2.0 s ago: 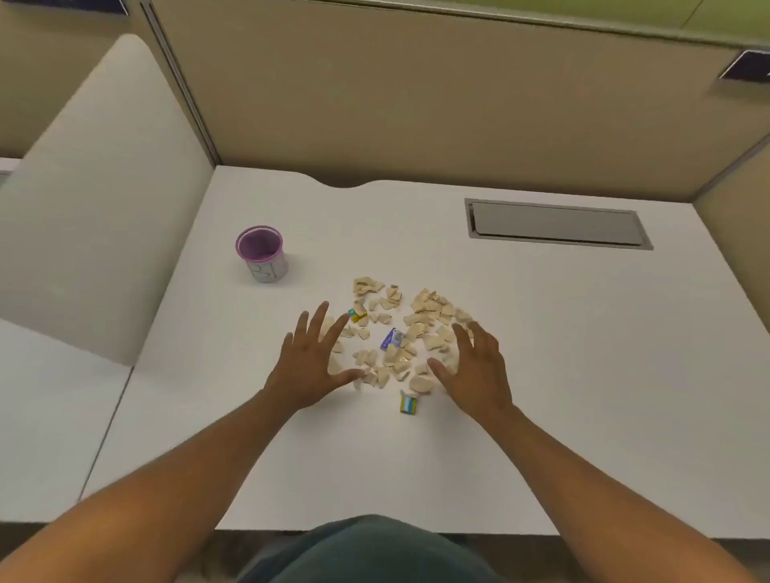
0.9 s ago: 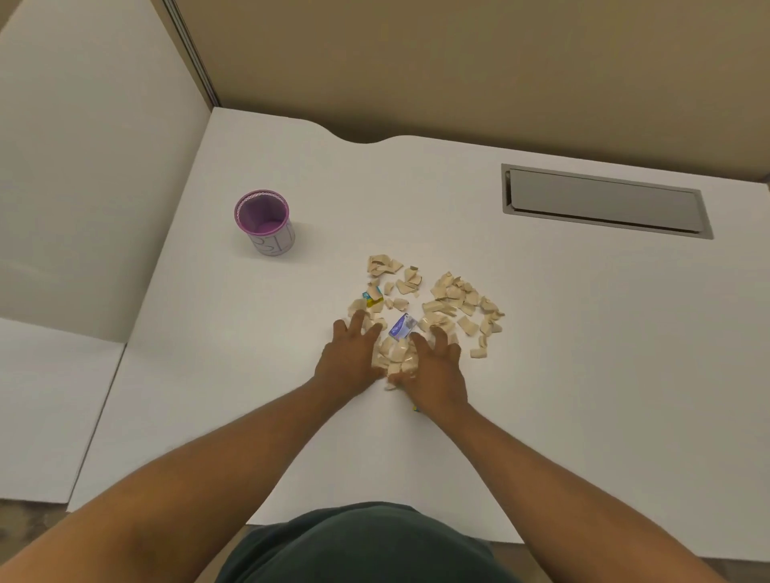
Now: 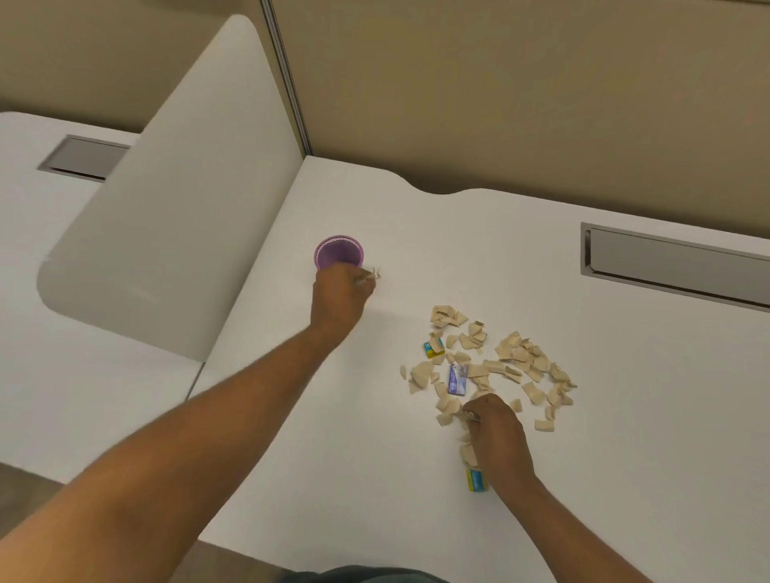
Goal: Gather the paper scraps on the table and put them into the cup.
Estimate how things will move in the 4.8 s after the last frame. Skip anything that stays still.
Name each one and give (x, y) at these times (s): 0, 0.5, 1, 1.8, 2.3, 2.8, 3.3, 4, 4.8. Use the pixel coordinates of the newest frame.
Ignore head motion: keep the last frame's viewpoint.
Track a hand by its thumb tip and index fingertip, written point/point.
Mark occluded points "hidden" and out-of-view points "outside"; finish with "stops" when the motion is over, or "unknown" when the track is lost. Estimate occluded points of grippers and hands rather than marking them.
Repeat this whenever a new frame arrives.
bunch of beige paper scraps: (371, 275) (355, 270) (341, 265) (333, 264) hidden hidden hidden hidden hidden
bunch of beige paper scraps: (468, 416) (467, 417) (473, 417) (374, 262) (332, 259) (338, 265) (338, 265) (338, 265) hidden
bunch of beige paper scraps: (452, 323) (452, 323) (452, 323) (452, 323) (452, 323) (452, 323) (435, 338) (423, 325) (339, 262)
left hand: (368, 282)/(363, 300) (346, 258)/(340, 250) (333, 228)/(344, 223) (389, 384)/(384, 338) (389, 385)/(384, 338) (388, 386)/(382, 340) (390, 423)/(382, 337) stops
right hand: (481, 421)/(466, 412) (482, 423)/(466, 411) (478, 420)/(467, 412) (370, 261)/(371, 258) (333, 269)/(339, 255) (431, 285)/(432, 276) (416, 380)/(419, 339) (419, 329)/(409, 328) (341, 255)/(326, 239)

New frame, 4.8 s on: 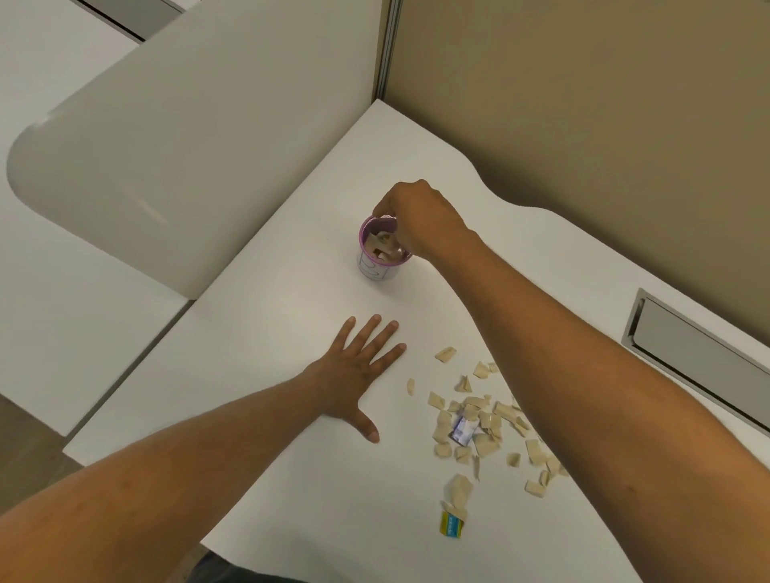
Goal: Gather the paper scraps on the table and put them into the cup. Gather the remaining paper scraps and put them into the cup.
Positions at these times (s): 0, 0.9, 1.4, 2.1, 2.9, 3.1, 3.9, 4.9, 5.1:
bunch of beige paper scraps: hidden (508, 394) (492, 400) (489, 412) (384, 244) (382, 243) (393, 248) stops
bunch of beige paper scraps: hidden hidden hidden hidden hidden (443, 426) (447, 430) (449, 412) (447, 408)
bunch of beige paper scraps: hidden hidden hidden hidden hidden (512, 460) (494, 451) (498, 470) (487, 465)
left hand: (381, 436)/(399, 339) (384, 438)/(400, 340) (383, 438)/(401, 340) (384, 441)/(401, 343) (381, 438)/(399, 342) (379, 437)/(397, 341) (442, 469)/(488, 392) (432, 464)/(449, 384) (443, 463)/(461, 388)
right hand: (393, 240)/(382, 214) (495, 411)/(510, 392) (496, 410)/(486, 388) (503, 425)/(496, 427) (392, 246)/(390, 231) (393, 252)/(390, 228) (459, 467)/(507, 435) (457, 514)/(509, 446) (456, 481)/(490, 435)

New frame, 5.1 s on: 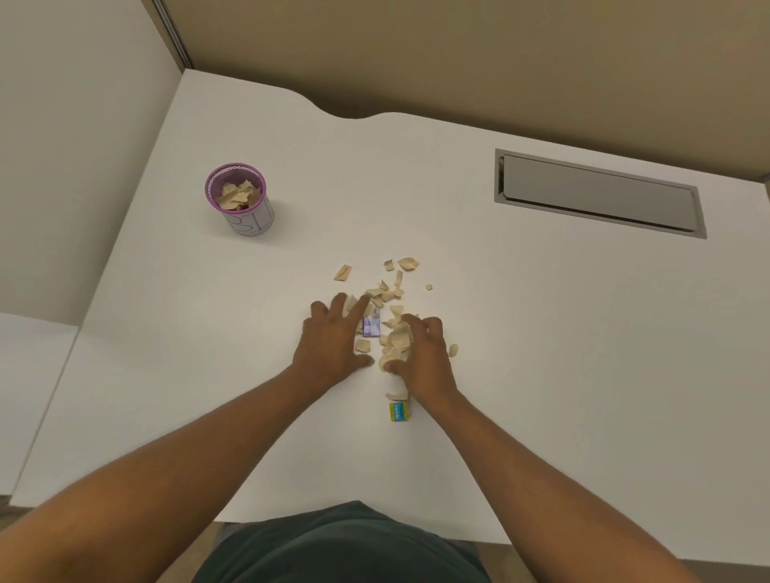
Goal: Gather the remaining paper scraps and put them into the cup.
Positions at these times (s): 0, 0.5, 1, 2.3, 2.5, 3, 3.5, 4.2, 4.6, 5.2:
blue-purple paper wrapper: (372, 322) (372, 322) (372, 322) (372, 322) (372, 322) (372, 322) (372, 322) (372, 322) (372, 322) (303, 246)
bunch of beige paper scraps: (356, 315) (352, 317) (348, 318) (235, 188) (230, 188) (215, 190) hidden hidden hidden hidden
bunch of beige paper scraps: (397, 341) (393, 325) (386, 341) (386, 340) (395, 344) (287, 220) (223, 194) (238, 195) stops
left hand: (372, 361)/(362, 294) (364, 337)/(363, 317) (341, 322)/(346, 315) (235, 169)/(246, 160) (270, 212)/(278, 207) (311, 338)/(305, 285) (312, 337)/(304, 285) (311, 344)/(307, 293) (348, 357)/(366, 311) (372, 319)/(380, 318)
right hand: (387, 369)/(402, 321) (399, 355)/(384, 326) (395, 349)/(387, 346) (392, 350)/(386, 349) (401, 351)/(396, 349) (288, 224)/(284, 217) (240, 192)/(239, 198) (390, 337)/(398, 310) (396, 412)/(384, 383) (399, 403)/(391, 395)

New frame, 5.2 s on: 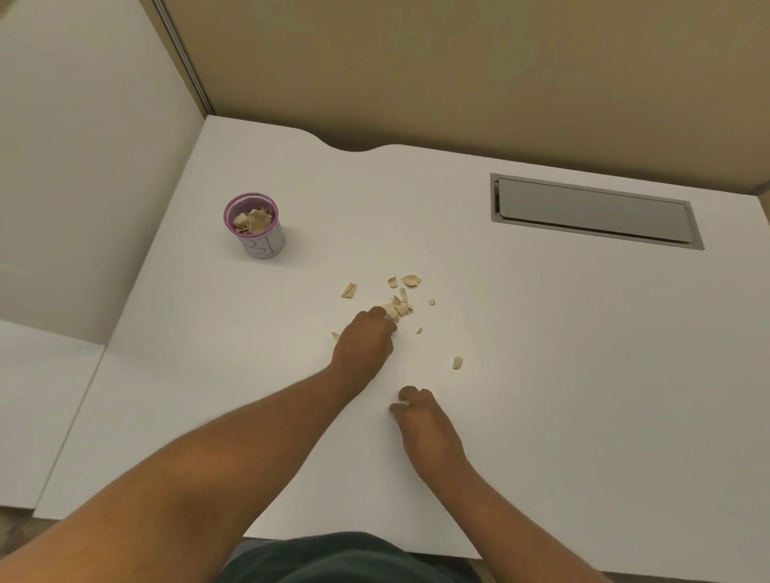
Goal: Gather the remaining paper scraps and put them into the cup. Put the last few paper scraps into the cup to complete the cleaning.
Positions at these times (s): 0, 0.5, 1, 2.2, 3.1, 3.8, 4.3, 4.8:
blue-purple paper wrapper: (314, 263) (256, 205) (256, 211) (250, 214) stops
few beige paper scraps: (349, 290) (349, 290) (349, 290) (349, 290) hidden (244, 219) (253, 219) hidden
left hand: (377, 332)/(385, 332) (261, 217)/(251, 199) (237, 216)/(242, 213) (242, 268)/(242, 271) (246, 218)/(245, 223) (291, 344)/(301, 324) (350, 337)/(345, 295) (354, 358)/(351, 306)
right hand: (405, 414)/(398, 408) (400, 412)/(392, 405) (373, 348)/(364, 340) (349, 231)/(343, 231) (371, 334)/(359, 342) (254, 215)/(250, 220) (426, 293)/(433, 276) (449, 362)/(467, 331)

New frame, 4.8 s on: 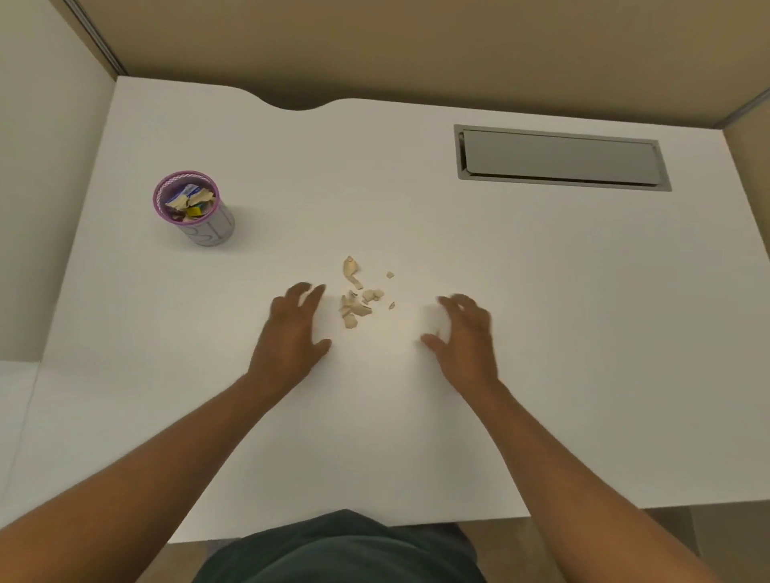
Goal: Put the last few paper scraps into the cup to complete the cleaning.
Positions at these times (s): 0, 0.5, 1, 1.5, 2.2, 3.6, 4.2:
small bunch of beige paper scraps: (357, 302) (361, 298) (355, 294) (355, 301) (338, 297) (199, 198) (178, 198)
left hand: (326, 343)/(316, 288) (354, 321)/(344, 278) (360, 320)/(357, 256) (348, 320)/(353, 275) (334, 304)/(339, 302) (185, 201)/(187, 187) (283, 343)/(272, 306)
right hand: (425, 336)/(442, 301) (371, 324)/(375, 290) (365, 296)/(356, 281) (354, 324)/(360, 282) (376, 305)/(366, 304) (378, 306)/(366, 306) (229, 208)/(224, 202)

